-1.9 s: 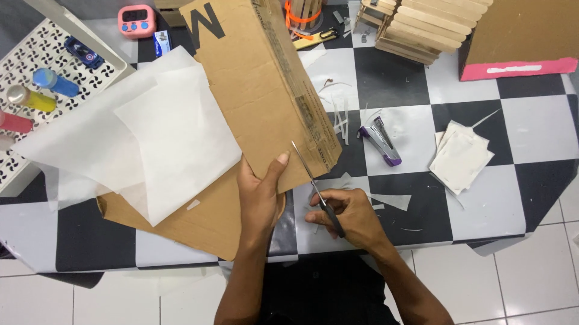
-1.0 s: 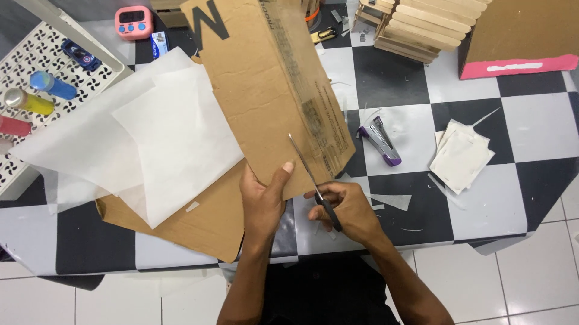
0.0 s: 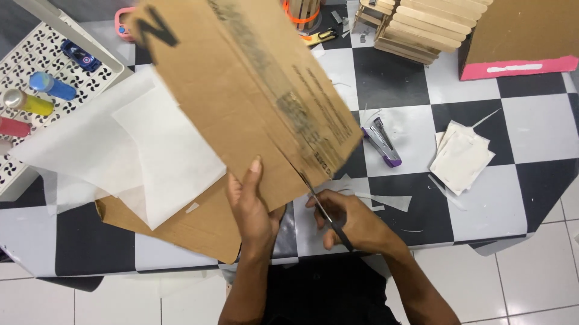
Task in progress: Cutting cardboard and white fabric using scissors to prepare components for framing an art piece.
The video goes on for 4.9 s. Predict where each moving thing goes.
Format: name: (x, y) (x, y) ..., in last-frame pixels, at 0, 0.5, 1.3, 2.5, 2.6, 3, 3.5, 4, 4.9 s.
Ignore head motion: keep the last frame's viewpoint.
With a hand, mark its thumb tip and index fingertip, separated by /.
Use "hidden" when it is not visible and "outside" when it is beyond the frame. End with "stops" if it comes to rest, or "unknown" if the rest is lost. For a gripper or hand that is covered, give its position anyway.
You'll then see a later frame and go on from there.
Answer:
large cardboard sheet printed with M: (249, 95) (202, 120) (257, 124) (253, 135) (256, 137) (257, 138) (249, 136) (245, 130) (254, 132)
black-handled scissors: (318, 200) (356, 195) (361, 181) (322, 190) (323, 190) (322, 186) (316, 180) (316, 182) (321, 177)
left hand: (252, 158)/(250, 147) (287, 163)/(266, 142) (269, 152)/(254, 133) (282, 163)/(262, 145) (281, 163)/(260, 144) (284, 165)/(262, 146) (277, 158)/(253, 141) (274, 156)/(246, 136) (284, 160)/(260, 144)
right hand: (319, 249)/(308, 211) (326, 219)/(327, 179) (342, 201)/(336, 172) (308, 212)/(309, 199) (307, 212)/(309, 197) (308, 207)/(310, 201) (301, 205)/(304, 190) (305, 210)/(299, 189) (302, 202)/(305, 189)

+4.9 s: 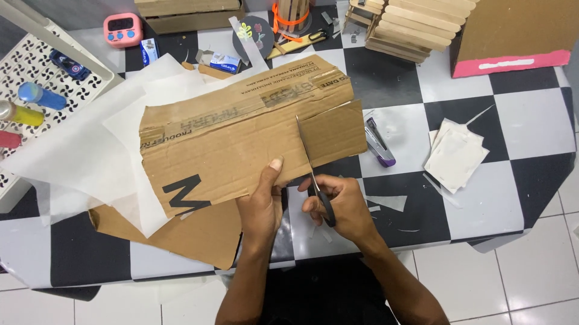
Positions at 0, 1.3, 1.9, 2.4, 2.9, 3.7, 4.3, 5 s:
large cardboard sheet printed with M: (246, 135) (240, 142) (246, 142) (252, 137) (247, 140) (210, 145) (184, 142) (159, 96)
black-handled scissors: (314, 179) (310, 183) (310, 184) (310, 185) (312, 187) (319, 166) (310, 183) (310, 183)
small cardboard rectangle: (333, 134) (321, 130) (322, 132) (324, 131) (330, 127) stops
large white fabric sheet: (107, 146) (107, 146) (107, 146) (107, 146) (107, 146) (107, 146) (107, 146) (151, 172)
left hand: (277, 163)/(253, 147) (270, 165)/(248, 149) (270, 168)/(254, 152) (269, 170)/(257, 150) (268, 172)/(252, 152) (248, 158)/(218, 138) (202, 173)/(193, 151) (207, 174)/(191, 160)
right hand: (296, 205)/(298, 192) (294, 213)/(298, 199) (295, 215)/(300, 200) (295, 218)/(299, 201) (297, 225)/(302, 200) (327, 187)/(333, 172) (284, 103)/(273, 97) (278, 76)/(267, 63)

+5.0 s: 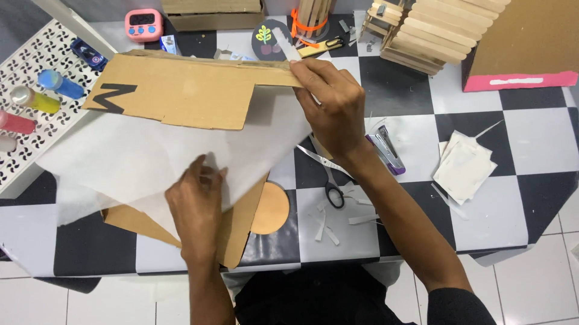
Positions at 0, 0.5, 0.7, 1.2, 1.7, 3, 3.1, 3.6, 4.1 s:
large cardboard sheet printed with M: (192, 88) (186, 93) (183, 92) (206, 115) (215, 91) stops
small cardboard rectangle: (318, 146) (318, 146) (318, 146) (318, 146) (318, 146) (364, 111) (390, 94) (328, 120) (273, 127)
large white fabric sheet: (176, 162) (182, 164) (201, 166) (215, 186) (231, 146) (227, 153) (234, 147) (248, 160) (238, 174)
left hand: (222, 170)/(207, 156) (216, 175)/(210, 155) (242, 187)/(257, 180) (242, 199)/(270, 189) (199, 161)/(191, 145) (205, 103)/(193, 115) (201, 97)/(191, 106) (246, 102)/(251, 106) (263, 125)/(263, 116)
right hand: (301, 77)/(292, 64) (285, 83)/(277, 69) (289, 82)/(274, 67) (264, 131)/(249, 110) (354, 76)/(349, 66) (369, 114)/(379, 81) (404, 92)/(417, 68) (349, 117)/(355, 69) (280, 122)/(280, 95)

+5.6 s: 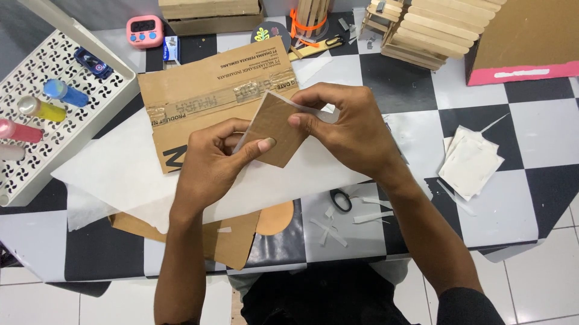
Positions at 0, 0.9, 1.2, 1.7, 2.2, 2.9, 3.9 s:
small cardboard rectangle: (276, 130) (273, 117) (275, 118) (267, 105) (256, 93) hidden hidden
large white fabric sheet: (244, 181) (243, 174) (245, 174) (246, 163) (223, 129) (251, 165) (252, 173)
left hand: (269, 145)/(265, 137) (266, 129)/(263, 124) (264, 131)/(263, 123) (248, 120)/(228, 98) (271, 152)/(268, 143) (271, 216)/(279, 196) (312, 227)/(291, 261)
right hand: (289, 118)/(289, 108) (287, 106)/(287, 99) (286, 110)/(289, 104) (282, 98)/(282, 90) (283, 75)/(298, 79) (309, 207)/(301, 210) (310, 183)/(303, 148)

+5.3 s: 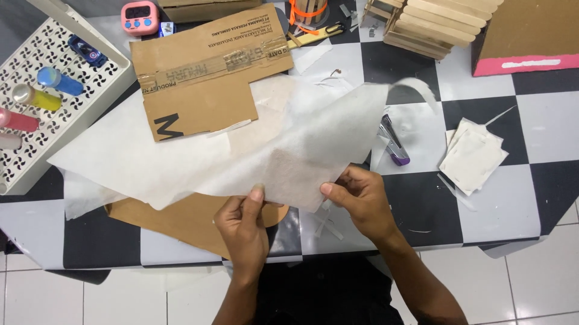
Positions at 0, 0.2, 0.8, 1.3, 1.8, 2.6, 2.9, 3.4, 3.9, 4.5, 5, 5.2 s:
black-handled scissors: hidden hidden hidden hidden hidden (344, 186) (355, 188) (358, 199) (350, 186) (350, 183) (353, 166) (351, 164)
small cardboard rectangle: (302, 181) (302, 179) (306, 179) (306, 180) (294, 168) (269, 177) (265, 179) (270, 178) (279, 181) (285, 181) (262, 178) (265, 178)
large white fabric sheet: (242, 158) (243, 157) (245, 158) (246, 159) (240, 154) (233, 151) (229, 153) (229, 154) (235, 158) (238, 157) (226, 152) (228, 154)
left hand: (258, 188)/(257, 219) (260, 186)/(272, 203) (272, 189)/(272, 208) (272, 190)/(276, 201) (287, 163)/(277, 141) (267, 172)/(253, 150) (264, 173)/(251, 149) (263, 175)/(250, 152) (273, 180)/(261, 154) (280, 181)/(266, 152) (260, 173)/(247, 151) (260, 174)/(248, 152)
right hand: (324, 186)/(320, 184) (324, 185)/(320, 181) (325, 187)/(320, 173) (325, 188)/(319, 172) (312, 177)/(311, 175) (345, 198)/(349, 174) (366, 208)/(344, 187) (369, 240)/(346, 198) (358, 221)/(339, 179) (357, 220)/(336, 179) (373, 191)/(362, 158) (366, 191)/(355, 159)

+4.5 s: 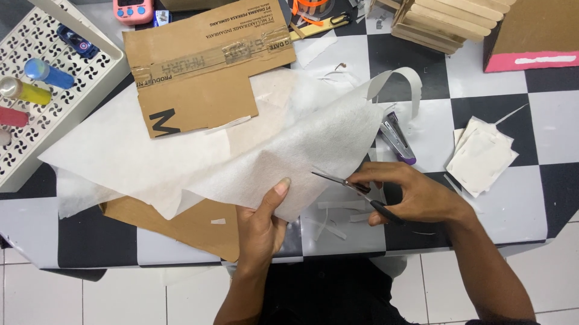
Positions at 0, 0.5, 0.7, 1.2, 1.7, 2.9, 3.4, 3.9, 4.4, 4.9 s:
black-handled scissors: (360, 192) (359, 170) (358, 167) (380, 153) stops
small cardboard rectangle: (288, 183) (264, 180) (266, 181) (279, 182) (283, 178) (291, 172) (295, 167) (295, 169) (294, 167) (292, 164)
large white fabric sheet: (239, 158) (226, 153) (228, 155) (233, 155) (234, 153) (239, 151) stops
left hand: (282, 183)/(267, 152) (262, 175)/(248, 152) (262, 176)/(249, 152) (272, 175)/(261, 150) (277, 173)/(266, 147) (253, 170)/(246, 156) (272, 172)/(257, 157) (266, 176)/(260, 168) stops
right hand: (362, 225)/(341, 181) (378, 192)/(367, 158) (371, 192)/(360, 159) (325, 182)/(310, 169) (317, 172)/(311, 167) (321, 167)/(319, 161) (325, 163)/(323, 153) (327, 166)/(324, 156) (324, 164)/(322, 156) (320, 161)/(320, 152)

